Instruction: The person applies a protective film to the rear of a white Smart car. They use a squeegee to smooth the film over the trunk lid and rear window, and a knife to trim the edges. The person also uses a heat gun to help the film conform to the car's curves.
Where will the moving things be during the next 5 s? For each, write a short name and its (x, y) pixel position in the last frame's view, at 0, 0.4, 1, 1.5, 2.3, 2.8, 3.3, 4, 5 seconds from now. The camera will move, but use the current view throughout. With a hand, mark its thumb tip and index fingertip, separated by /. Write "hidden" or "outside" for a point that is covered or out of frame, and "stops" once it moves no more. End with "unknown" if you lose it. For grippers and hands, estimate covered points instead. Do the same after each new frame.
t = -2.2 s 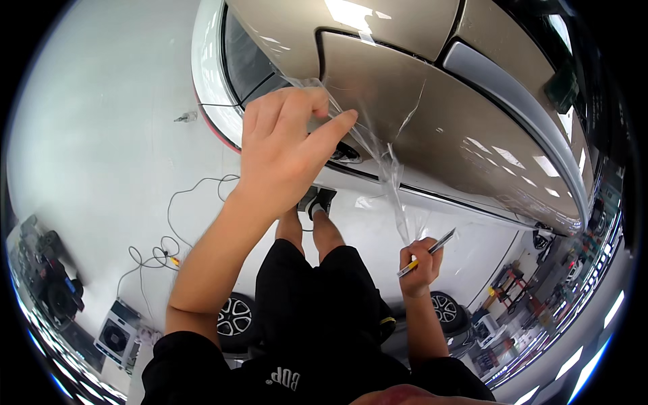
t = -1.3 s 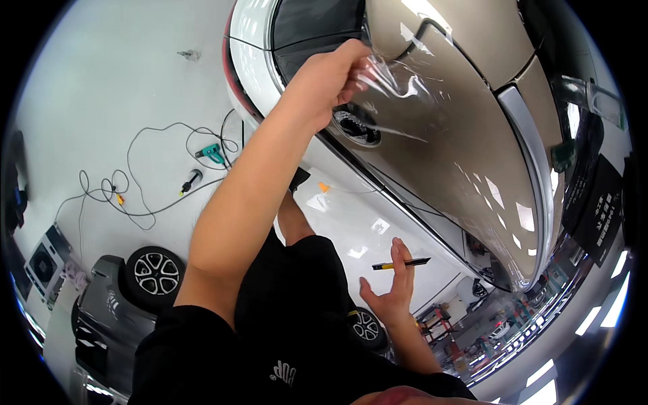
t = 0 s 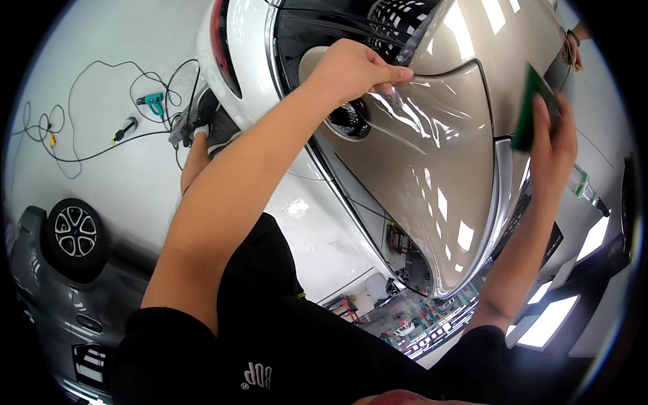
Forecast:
slim metal utility knife: (510, 157) (477, 46) (457, 61) (522, 22) (529, 7) (452, 47) (457, 60) (522, 48) (519, 15)
green squeegee: (531, 109) (465, 33) (452, 45) (504, 46) (514, 39) (453, 35) (462, 69) (494, 68) (491, 52)
clear protective film sheet: (427, 101) (427, 101) (431, 97) (427, 94) (425, 98) (426, 95) (431, 97) (427, 54) (442, 64)
left hand: (412, 80)/(388, 84) (422, 81)/(391, 87) (416, 82)/(377, 86) (422, 76)/(402, 69) (426, 72)/(422, 77) (418, 76)/(405, 74) (416, 81)/(391, 81) (407, 15)/(409, 15) (447, 12)/(450, 29)
right hand: (540, 100)/(541, 94) (469, 45)/(470, 23) (461, 59)/(456, 36) (489, 22)/(502, 29) (497, 5)/(512, 15) (448, 48)/(468, 42) (452, 63)/(465, 58) (488, 38)/(508, 53) (486, 5)/(497, 31)

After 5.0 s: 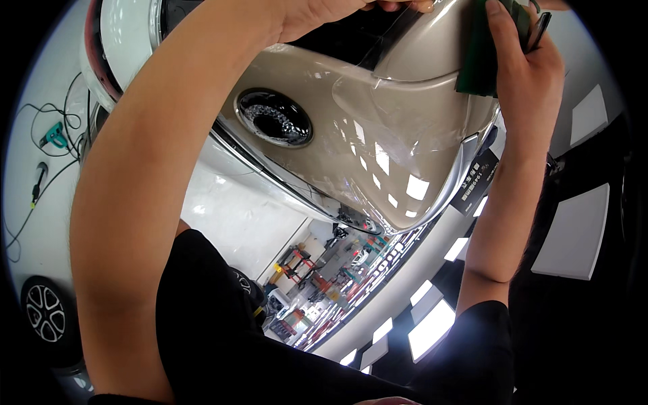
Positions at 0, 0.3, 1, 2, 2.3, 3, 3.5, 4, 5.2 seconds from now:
slim metal utility knife: (538, 32) (539, 35) (477, 48) outside (445, 63) (491, 98) (409, 116) (495, 144) (433, 96)
green squeegee: (479, 51) (478, 51) (448, 48) (502, 7) (439, 35) (473, 62) (478, 122) (477, 145) hidden
clear protective film sheet: (410, 56) (412, 56) (400, 48) (402, 93) (381, 113) (395, 109) (369, 102) (394, 94) (394, 94)
left hand: outside/(428, 11) outside/(440, 20) outside/(414, 6) (388, 69)/(355, 22) (363, 94)/(349, 103) (380, 86)/(347, 63) (361, 81)/(340, 72) (340, 117)/(384, 107) (335, 127)/(363, 95)
right hand: (497, 3)/(495, 30) (495, 5)/(492, 28) (440, 25)/(467, 40) outside (430, 43)/(449, 37) (464, 80)/(473, 55) (423, 98)/(419, 75) (486, 138)/(481, 134) (450, 120)/(443, 104)

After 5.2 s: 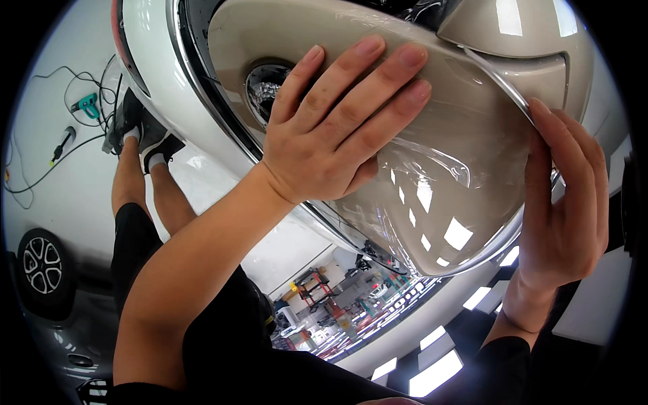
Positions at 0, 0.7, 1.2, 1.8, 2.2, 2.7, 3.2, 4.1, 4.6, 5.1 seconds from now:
slim metal utility knife: (514, 95) (502, 84) (500, 78) (515, 82) (531, 82) (548, 83) (563, 75) (583, 64) (587, 61) (590, 64)
right hand: (535, 139)/(532, 108) (533, 132)/(520, 94) (537, 134)/(525, 94) (551, 134)/(537, 98) (563, 126)/(556, 90) (569, 131)/(561, 98) (581, 119)/(575, 87) (598, 106)/(596, 79) unknown

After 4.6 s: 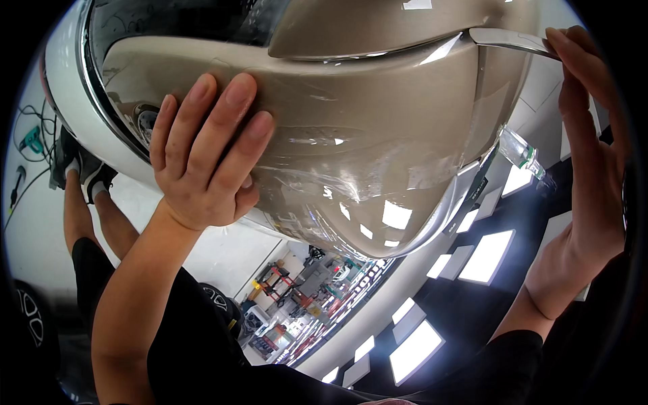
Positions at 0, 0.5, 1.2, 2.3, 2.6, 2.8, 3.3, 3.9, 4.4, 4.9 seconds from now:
slim metal utility knife: (533, 45) (537, 48) (539, 68) (519, 99) (516, 110) (507, 109) (492, 119) (481, 133) (478, 149) (452, 160)
right hand: (551, 96)/(550, 67) (552, 101)/(551, 77) (549, 117)/(550, 96) (525, 132)/(524, 116) (518, 139)/(517, 124) (501, 140)/(509, 128) (489, 149)/(494, 139) (479, 164)/(483, 155) (475, 179)/(477, 170) (459, 190)/(460, 177)

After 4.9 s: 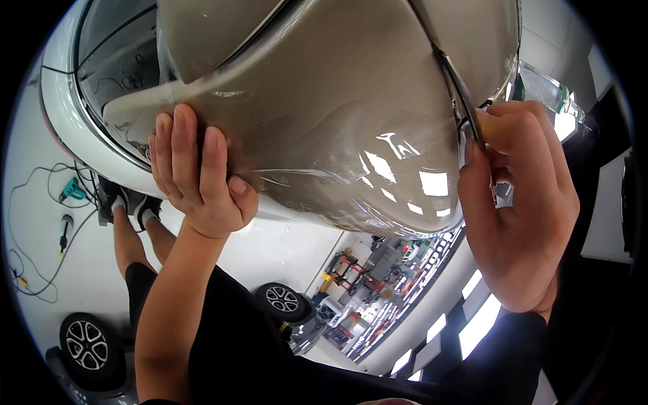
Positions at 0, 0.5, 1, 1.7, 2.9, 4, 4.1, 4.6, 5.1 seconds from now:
slim metal utility knife: (470, 111) (469, 132) (461, 139) (465, 144) (473, 162) (323, 193) (318, 189) (205, 251) (150, 189)
clear protective film sheet: (243, 101) (243, 101) (243, 101) (243, 101) (243, 101) (292, 99) (281, 95) (227, 151) (185, 143)
left hand: (231, 179)/(213, 121) (233, 176)/(210, 120) (227, 171)/(203, 115) (232, 166)/(206, 111) (230, 166)/(205, 112) (228, 71)/(182, 77) (215, 73)/(176, 73) (213, 95)/(180, 77) (196, 93)/(187, 69)
right hand: (488, 148)/(483, 131) (481, 151)/(482, 142) (472, 157)/(474, 147) (475, 171)/(480, 156) (483, 185)/(490, 169) (322, 159)/(362, 153) (311, 176)/(351, 158) (237, 248)/(237, 232) (142, 186)/(153, 177)

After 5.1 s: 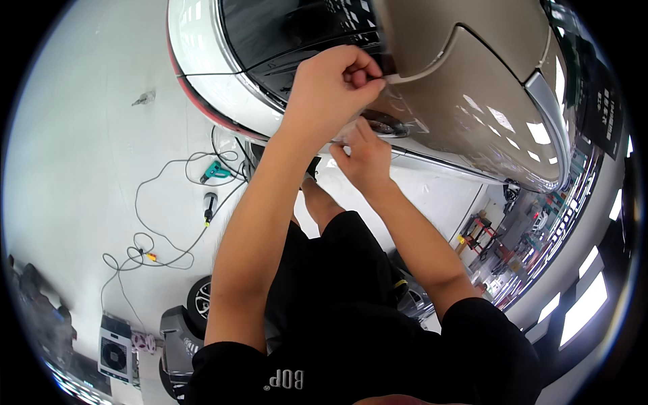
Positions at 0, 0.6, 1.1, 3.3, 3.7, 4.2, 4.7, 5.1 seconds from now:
slim metal utility knife: (341, 145) (341, 180) hidden hidden (309, 243) (262, 259) (282, 225) hidden
green squeegee: (569, 66) (569, 66) (554, 50) (451, 194) (303, 242) (257, 260) (286, 233) hidden
clear protective film sheet: (364, 113) (319, 219) hidden hidden hidden hidden hidden hidden
left hand: (383, 87)/(371, 75) (312, 208)/(315, 189) (239, 260)/(232, 254) (217, 267)/(204, 268) (244, 304)/(239, 300) (232, 285)/(230, 283) (195, 257)/(194, 252) (173, 211)/(168, 205)
right hand: (334, 144)/(343, 137) (329, 193)/(332, 187) (550, 55)/(558, 55) (417, 189)/(428, 183) (307, 247)/(309, 240) (259, 262)/(261, 255) (280, 234)/(283, 227) (257, 194)/(263, 189)

